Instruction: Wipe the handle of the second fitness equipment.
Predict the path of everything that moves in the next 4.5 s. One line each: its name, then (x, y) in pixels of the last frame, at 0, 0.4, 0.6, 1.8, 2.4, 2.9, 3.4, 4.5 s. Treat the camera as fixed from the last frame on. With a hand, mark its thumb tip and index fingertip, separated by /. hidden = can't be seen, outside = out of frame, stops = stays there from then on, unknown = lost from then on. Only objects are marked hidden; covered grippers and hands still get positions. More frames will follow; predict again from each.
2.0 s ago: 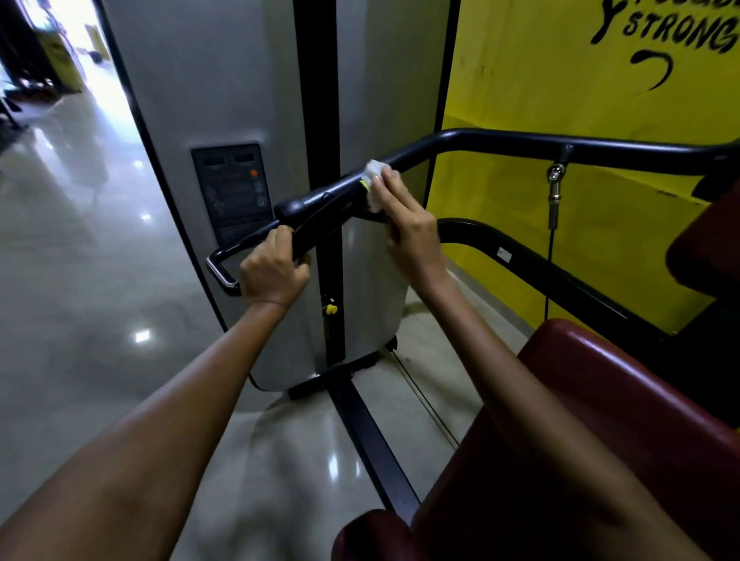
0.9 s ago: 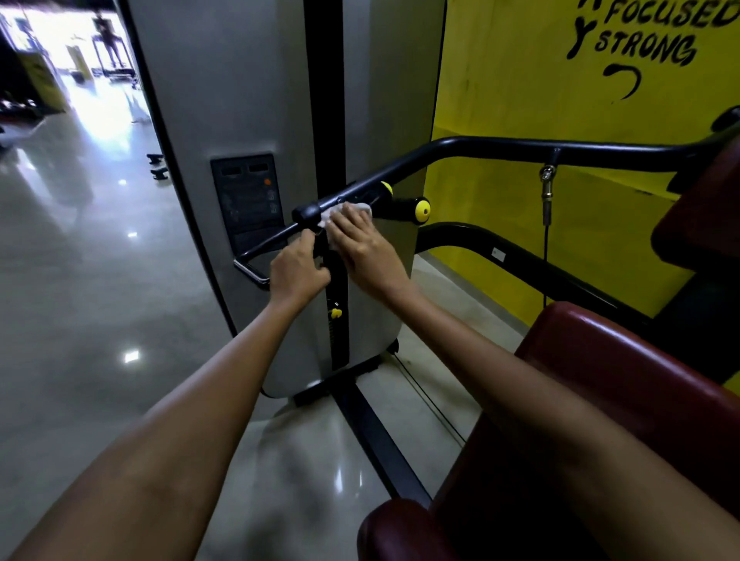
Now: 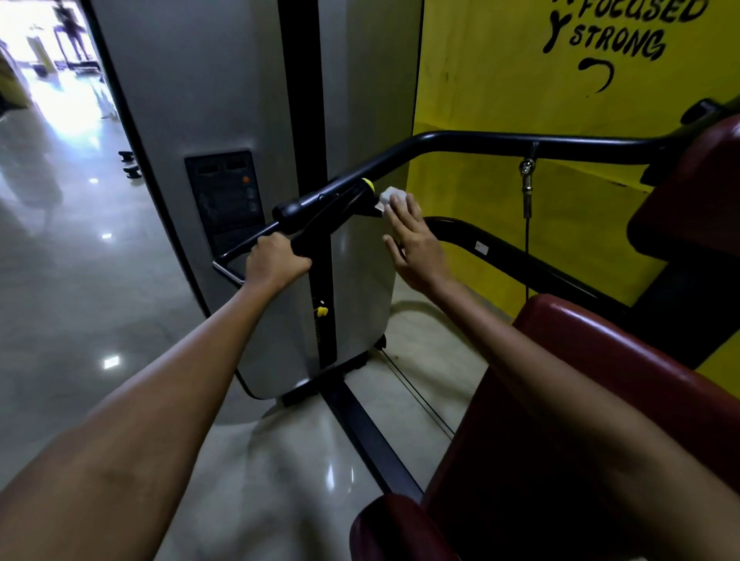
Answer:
right hand: (388, 234)/(391, 201) (387, 202)/(384, 210) (393, 181)/(386, 196) (400, 208)/(393, 187) (369, 230)/(400, 189) (398, 241)/(389, 204) (409, 225)/(385, 201) (411, 194)/(396, 191)

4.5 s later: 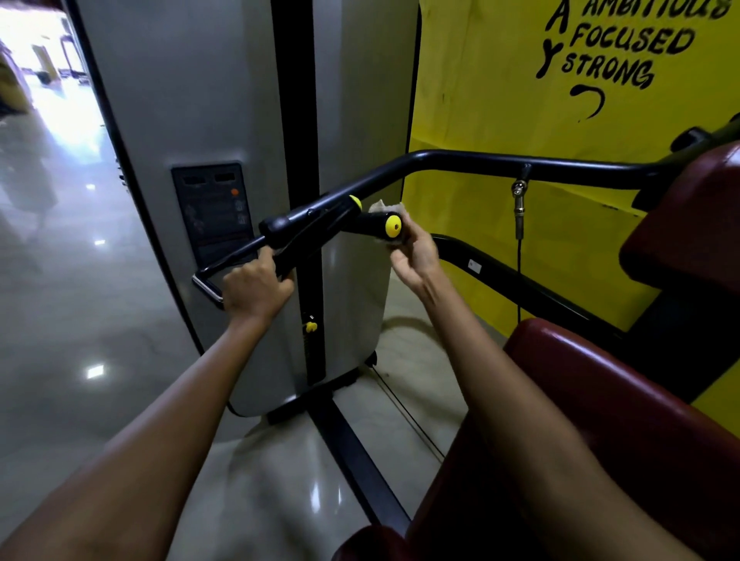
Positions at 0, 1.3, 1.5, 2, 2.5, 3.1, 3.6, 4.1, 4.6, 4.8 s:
crumpled white wipe: (388, 211) (394, 257) (409, 283) (598, 551) hidden hidden hidden hidden hidden hidden
left hand: (285, 273)/(268, 265) (292, 290)/(273, 237) (299, 322)/(301, 257) (449, 499)/(491, 428) outside unknown
right hand: (399, 212)/(384, 208) (415, 267)/(405, 278) (429, 292)/(414, 279) outside unknown

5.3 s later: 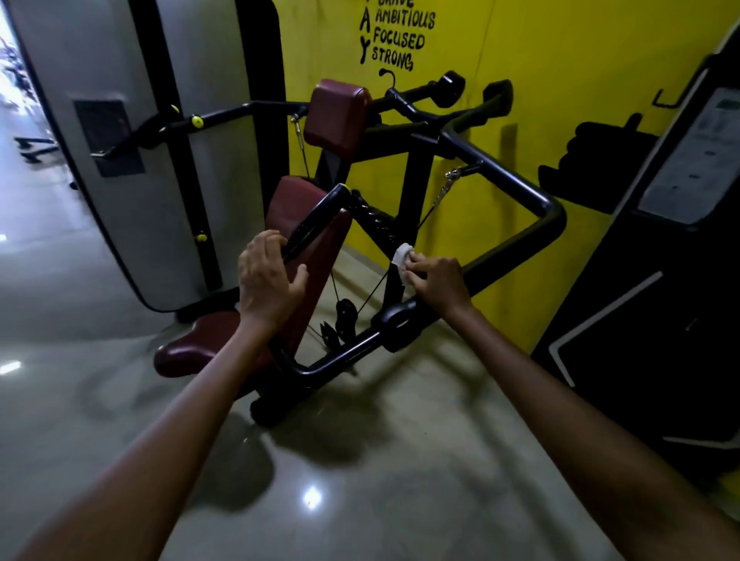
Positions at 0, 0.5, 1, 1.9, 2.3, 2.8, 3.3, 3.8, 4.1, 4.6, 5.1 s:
crumpled white wipe: (402, 258) (407, 260) (403, 256) (389, 240) (379, 235) (378, 240) (369, 232) (358, 214) (353, 211) (343, 192) (344, 190)
left hand: (299, 266)/(281, 246) (296, 308)/(256, 260) (296, 309)/(265, 251) (308, 294)/(262, 256) (309, 291)/(262, 254) (300, 298)/(258, 263) (299, 312)/(259, 271) (298, 307)/(259, 271) (299, 303)/(261, 271) (304, 297)/(262, 270) (300, 306)/(262, 267)
right hand: (407, 272)/(407, 265) (412, 264)/(406, 262) (408, 269)/(398, 259) (397, 248)/(390, 249) (385, 241)/(386, 248) (385, 250)/(376, 225) (371, 241)/(369, 213) (372, 218)/(357, 197) (358, 208)/(355, 208) (349, 203)/(341, 193) (351, 185)/(344, 190)

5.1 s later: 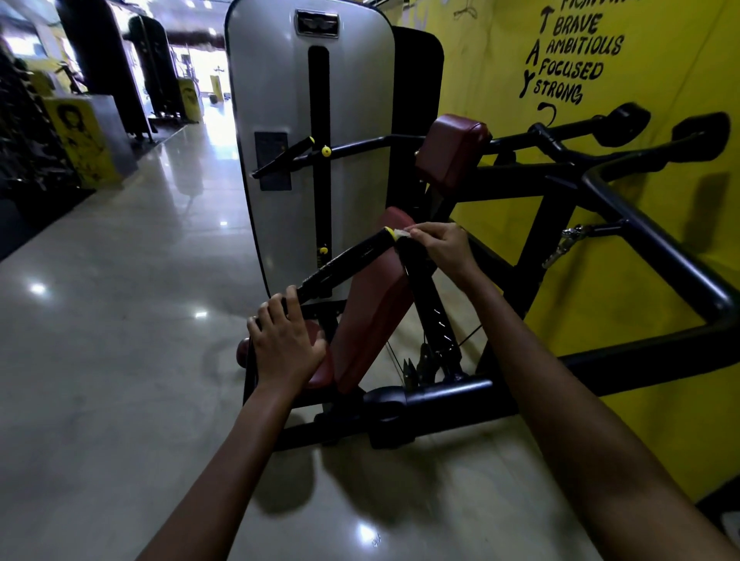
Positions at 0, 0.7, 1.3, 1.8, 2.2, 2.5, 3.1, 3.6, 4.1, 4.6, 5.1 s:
crumpled white wipe: (402, 234) (413, 232) (406, 272) (407, 272) (422, 317) (423, 304) (424, 287) (417, 264) (409, 254) (418, 268) (417, 278)
right hand: (410, 229)/(404, 234) (422, 229)/(417, 242) (410, 282)/(398, 279) (410, 292)/(401, 293) (425, 350)/(412, 325) (418, 337)/(420, 305) (412, 319)/(425, 283) (408, 275)/(428, 246) (403, 273)/(406, 252) (413, 277)/(414, 272) (418, 290)/(419, 288)

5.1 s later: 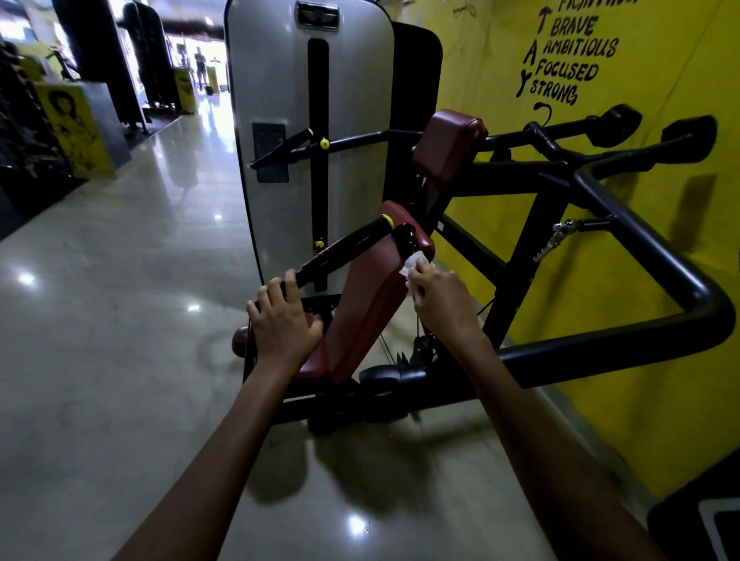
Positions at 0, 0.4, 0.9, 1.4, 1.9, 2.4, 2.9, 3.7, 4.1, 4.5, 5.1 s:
crumpled white wipe: (412, 265) (426, 286) (425, 290) (425, 293) (432, 310) (435, 317) (422, 306) (427, 290) (411, 244) (398, 267) (411, 312)
right hand: (413, 276)/(414, 275) (423, 296)/(424, 293) (425, 300)/(422, 289) (426, 306)/(421, 293) (433, 322)/(428, 316) (436, 335)/(429, 335) (433, 325)/(422, 308) (434, 294)/(424, 294) (410, 249)/(406, 250) (419, 255)/(399, 253) (436, 285)/(413, 303)

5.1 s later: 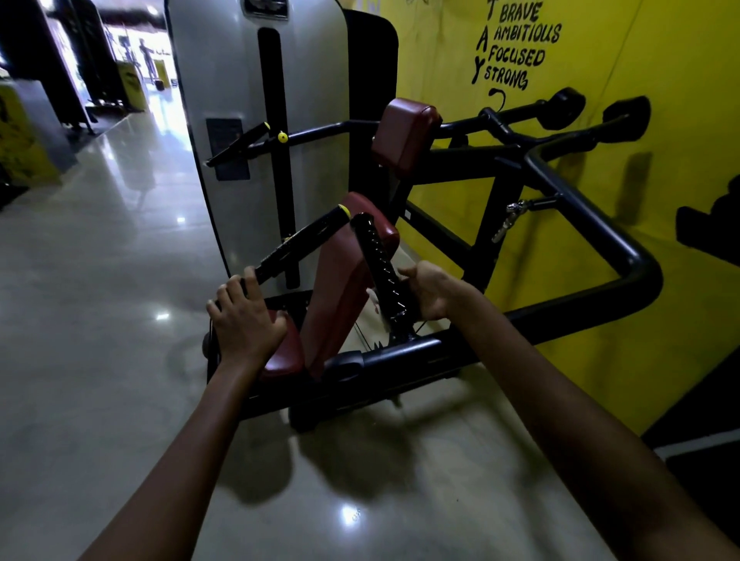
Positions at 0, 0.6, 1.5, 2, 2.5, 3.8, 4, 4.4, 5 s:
crumpled white wipe: (373, 298) (425, 312) (424, 321) (381, 305) (367, 268) hidden hidden (357, 227) (316, 222)
right hand: (396, 271)/(375, 289) (418, 302)/(419, 307) (428, 300)/(410, 304) (381, 305)/(393, 314) (378, 263)/(366, 268) (350, 223)/(351, 229) (354, 231)/(349, 232) (367, 251)/(362, 256) (324, 234)/(319, 209)

